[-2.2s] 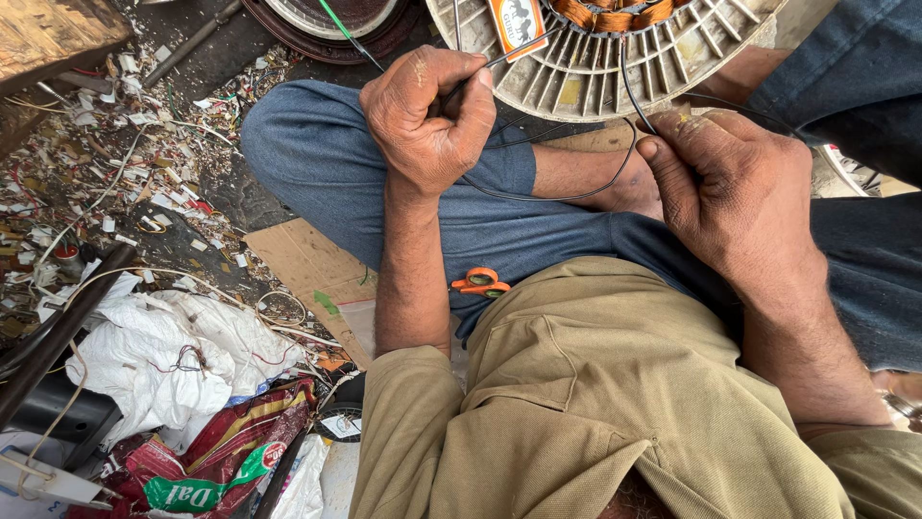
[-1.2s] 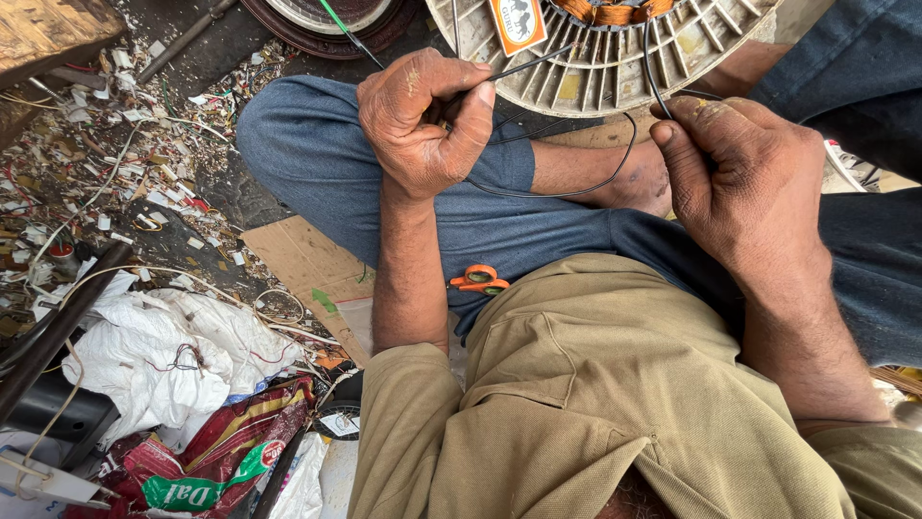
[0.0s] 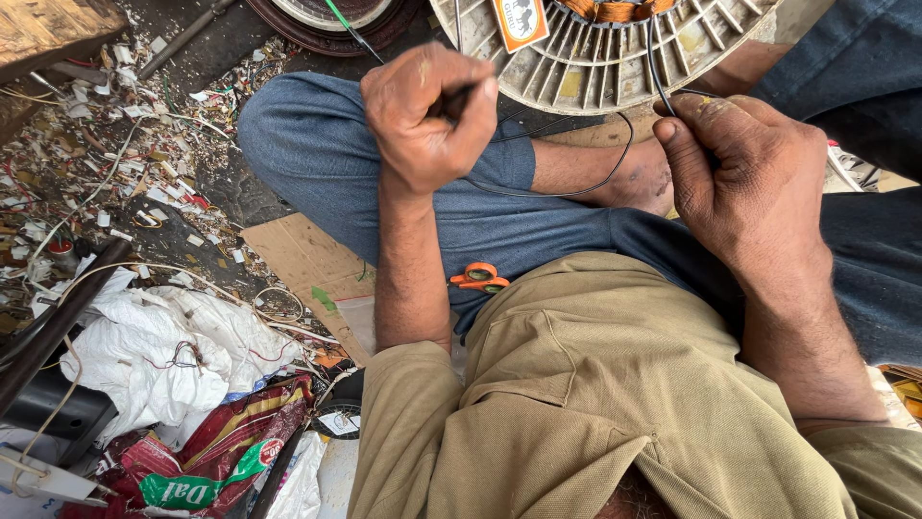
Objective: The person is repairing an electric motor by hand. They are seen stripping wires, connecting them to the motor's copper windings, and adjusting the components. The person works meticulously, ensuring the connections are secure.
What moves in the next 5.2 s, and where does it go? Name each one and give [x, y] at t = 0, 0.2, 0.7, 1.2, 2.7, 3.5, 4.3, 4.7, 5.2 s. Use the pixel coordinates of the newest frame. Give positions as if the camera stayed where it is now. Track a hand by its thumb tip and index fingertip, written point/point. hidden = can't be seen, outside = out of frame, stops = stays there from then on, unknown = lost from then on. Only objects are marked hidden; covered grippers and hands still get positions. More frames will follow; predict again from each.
thin black two-lead wire: [565, 193] [565, 192] [564, 190] [565, 187] [562, 189] [563, 191] [563, 189] [561, 187] [616, 203]
left hand: [486, 75]/[484, 76] [477, 101]/[473, 100] [480, 57]/[473, 54] [462, 49]/[458, 47] [482, 66]/[475, 64] [482, 69]/[475, 67] [481, 69]/[474, 66] [460, 67]/[454, 66] [547, 186]/[545, 154]
right hand: [656, 118]/[672, 98] [660, 117]/[672, 97] [662, 117]/[675, 98] [665, 113]/[678, 95] [675, 112]/[685, 99] [670, 110]/[684, 94] [674, 107]/[682, 95] [696, 105]/[699, 89] [645, 165]/[636, 160]

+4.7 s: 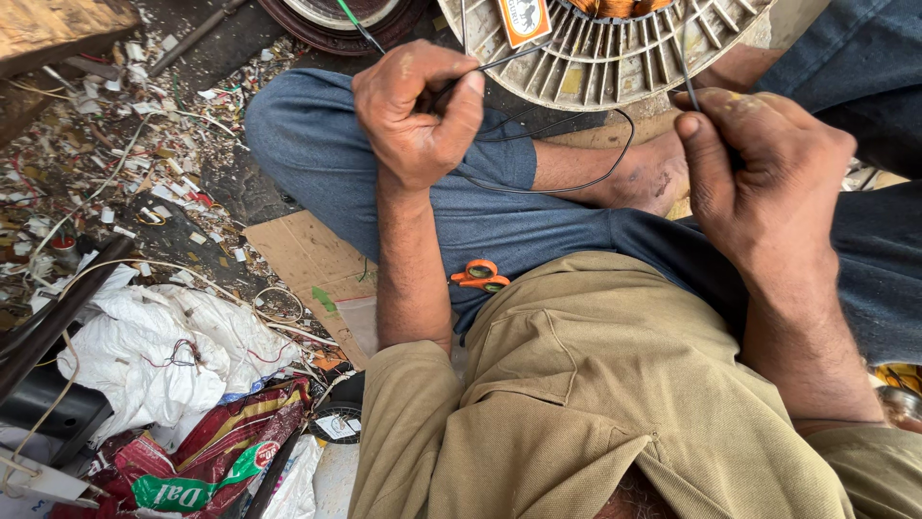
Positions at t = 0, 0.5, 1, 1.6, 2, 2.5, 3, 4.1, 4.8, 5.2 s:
motor stator with copper windings and steel shaft: [621, 6] [621, 6] [621, 6] outside outside [619, 158] [484, 169] [595, 293] [709, 178] [775, 98]
thin black two-lead wire: [565, 189] [622, 245] [667, 178] [587, 235] [578, 252] [774, 177] [634, 152] [568, 343] stops
left hand: [471, 70]/[465, 69] [555, 184]/[554, 152] [553, 192]/[555, 161] outside outside [443, 8]/[527, 40] [271, 145]/[341, 139] [499, 234]/[527, 236] [507, 86]/[519, 44] [465, 9]/[460, 4]
right hand: [696, 113]/[699, 98] [648, 166]/[639, 163] [681, 191]/[667, 189] [596, 238]/[604, 224] [581, 253]/[588, 238] [611, 204]/[609, 194] [656, 151]/[643, 159] [705, 448]/[629, 166] [903, 200]/[704, 106] outside/[789, 0]

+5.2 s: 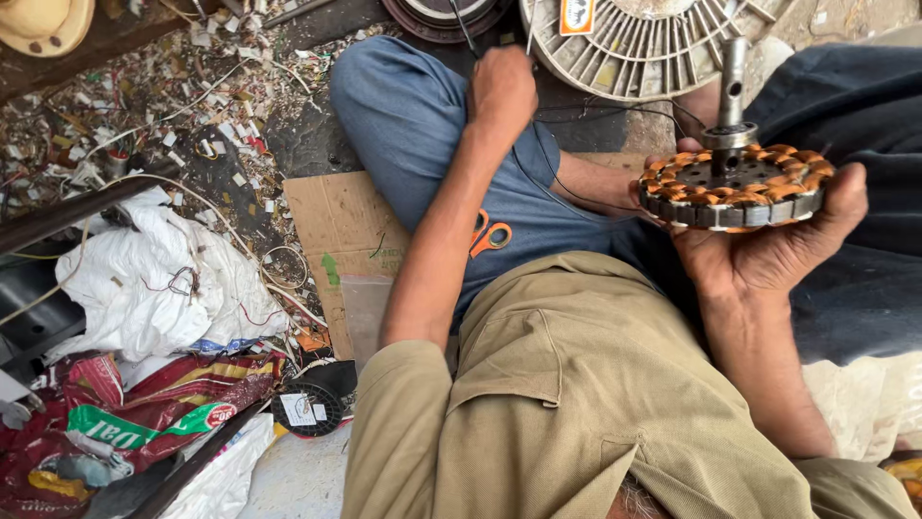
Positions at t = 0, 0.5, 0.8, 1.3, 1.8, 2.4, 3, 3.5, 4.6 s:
motor stator with copper windings and steel shaft: [733, 185] [697, 190] [686, 198] [686, 214] [684, 220] [671, 230] [631, 225] [603, 263] [596, 277]
small white insulation strip: hidden hidden hidden hidden hidden hidden [458, 160] [613, 321] [604, 304]
left hand: [525, 76]/[523, 71] [535, 38]/[533, 46] [531, 56]/[530, 61] [553, 63]/[546, 71] [548, 77]/[552, 76] [560, 90]/[567, 82] [452, 164]/[446, 152] [596, 333]/[612, 319] [586, 316]/[607, 303]
right hand: [870, 180]/[752, 121] [813, 180]/[709, 150] [793, 188]/[696, 161] [791, 201]/[697, 176] [773, 205]/[703, 185] [757, 210]/[688, 197] [699, 213]/[646, 183] [648, 236]/[588, 208] [625, 244]/[566, 227]

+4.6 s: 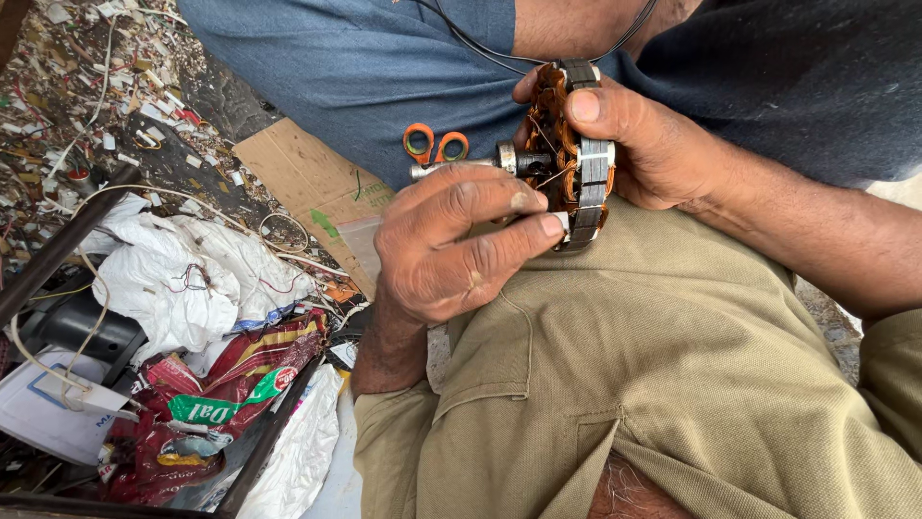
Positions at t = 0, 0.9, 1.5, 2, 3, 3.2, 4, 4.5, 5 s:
motor stator with copper windings and steel shaft: [569, 156] [568, 154] [567, 153] [565, 153] [563, 156] [564, 154] [765, 313] [880, 313] outside
small white insulation strip: [559, 221] [566, 198] [565, 198] [565, 195] [568, 208] hidden hidden hidden hidden
left hand: [547, 238]/[553, 226] [552, 207]/[542, 185] [549, 207]/[541, 189] [553, 204]/[543, 186] [561, 217]/[556, 197] [565, 226]/[562, 204] outside outside unknown
right hand: [580, 103]/[518, 95] [585, 88]/[517, 103] [585, 89]/[518, 100] [582, 88]/[517, 99] [577, 111]/[516, 92] [581, 106]/[513, 95] [795, 249]/[646, 216] [866, 212]/[786, 253] outside

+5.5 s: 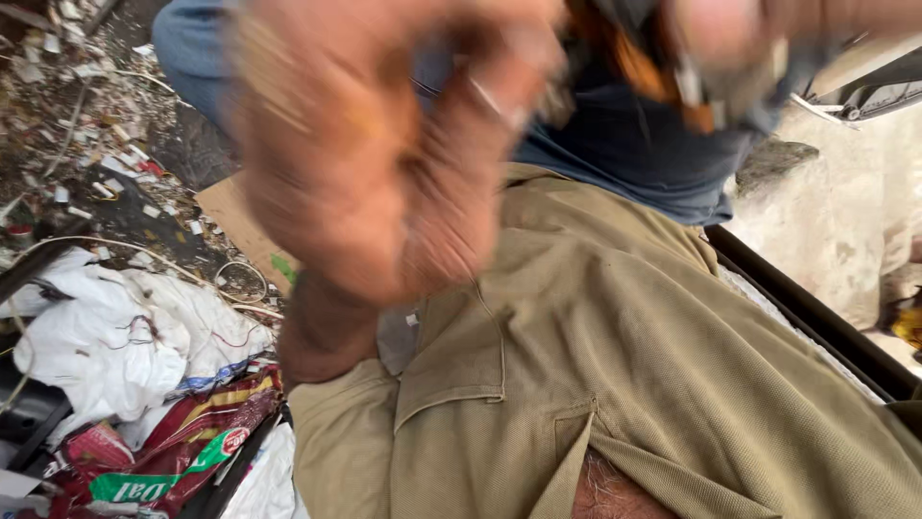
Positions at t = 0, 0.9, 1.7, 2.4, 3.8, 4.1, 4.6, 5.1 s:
motor stator with copper windings and steel shaft: [663, 50] [553, 53] [549, 53] outside outside outside outside outside
left hand: [513, 138]/[505, 109] [488, 26]/[483, 2] [495, 32]/[492, 13] outside outside outside outside outside
right hand: [668, 160]/[601, 59] [536, 58]/[532, 54] [572, 139]/outside [608, 11]/outside outside outside outside outside

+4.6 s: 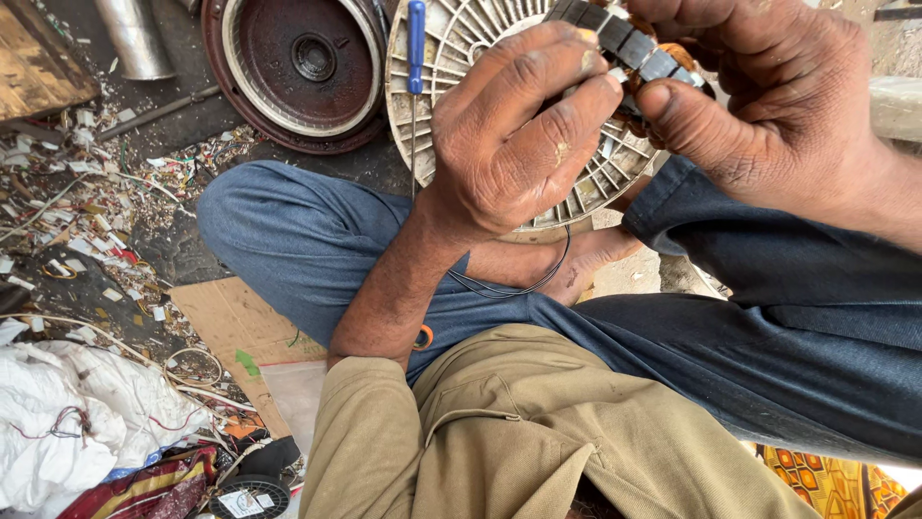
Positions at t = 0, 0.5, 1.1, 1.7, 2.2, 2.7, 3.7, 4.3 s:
motor stator with copper windings and steel shaft: [634, 55] [644, 51] [645, 57] [668, 57] [668, 69] stops
small white insulation strip: [617, 76] [624, 80] hidden hidden [642, 87] [649, 94] [655, 95] [660, 89]
left hand: [615, 102]/[616, 86] [622, 111]/[623, 94] [600, 92]/[632, 73] [620, 76]/[647, 57] [630, 113]/[637, 97] [637, 137]/[652, 103] [636, 149]/[652, 105] [684, 212]/[661, 110]
right hand: [649, 106]/[645, 36] [663, 110]/[665, 20] [661, 118]/[682, 32] [692, 101]/[704, 28] [690, 105]/[686, 36] [705, 101]/[698, 31] [702, 100]/[689, 38] [698, 106]/[686, 41]

